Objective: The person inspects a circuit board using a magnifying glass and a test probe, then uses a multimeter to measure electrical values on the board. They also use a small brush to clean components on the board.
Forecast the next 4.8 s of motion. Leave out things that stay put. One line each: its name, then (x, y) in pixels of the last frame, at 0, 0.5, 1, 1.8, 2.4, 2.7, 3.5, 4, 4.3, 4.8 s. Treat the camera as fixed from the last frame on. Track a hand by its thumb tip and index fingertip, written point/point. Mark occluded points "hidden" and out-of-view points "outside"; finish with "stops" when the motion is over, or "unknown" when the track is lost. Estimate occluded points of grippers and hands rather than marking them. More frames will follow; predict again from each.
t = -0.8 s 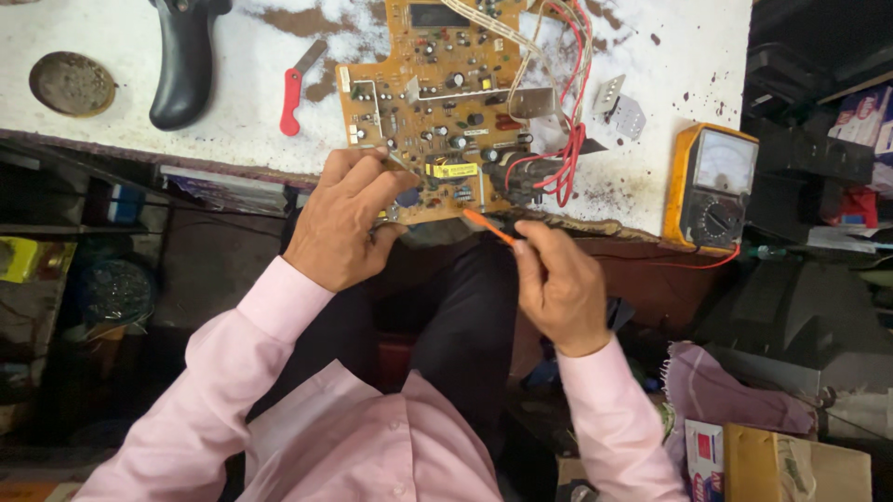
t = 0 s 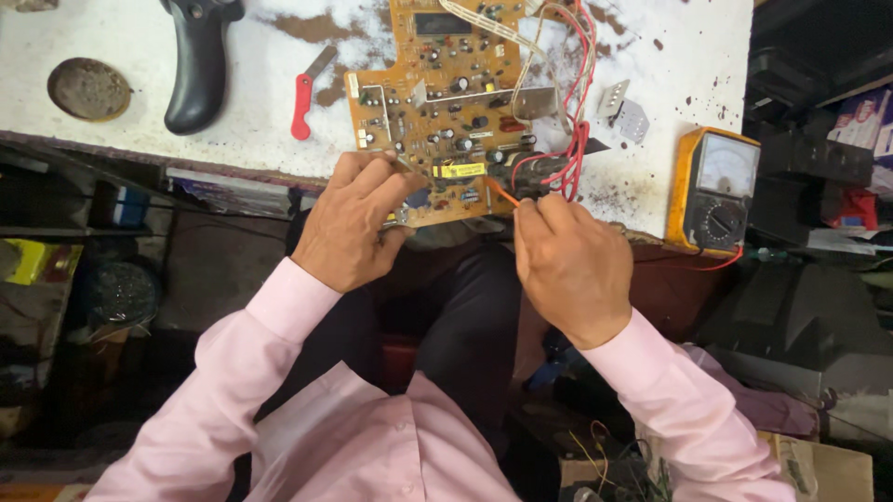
orange toothbrush: (515, 202) (493, 207) (466, 218) (471, 227) (497, 247) (492, 234) (488, 234) (489, 231) (475, 224) (471, 222)
right hand: (513, 218)/(519, 221) (508, 220)/(513, 216) (447, 248)/(452, 220) (450, 242)/(457, 243) (507, 266)/(517, 224) (501, 216)/(493, 193) (501, 207)/(483, 178) (486, 202)/(486, 186) (487, 209)/(483, 195) (474, 198)/(485, 199)

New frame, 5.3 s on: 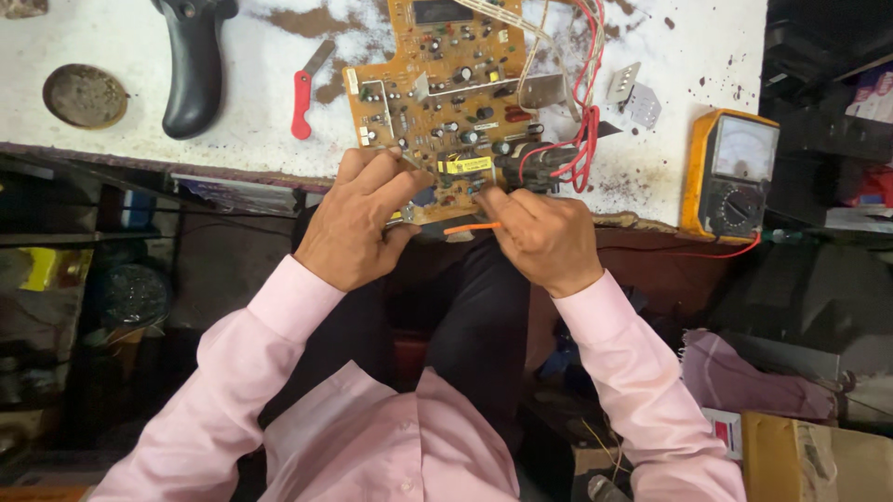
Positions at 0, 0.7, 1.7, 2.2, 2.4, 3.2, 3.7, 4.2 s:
orange toothbrush: (490, 226) (531, 231) (485, 226) (442, 224) (447, 217) (473, 199) (476, 202) (508, 222)
right hand: (484, 204)/(488, 196) (505, 210)/(510, 203) (489, 246)/(493, 222) (458, 225)/(446, 184) (460, 222)/(448, 189) (500, 216)/(484, 200) (504, 213)/(489, 203) (493, 210)/(507, 206)

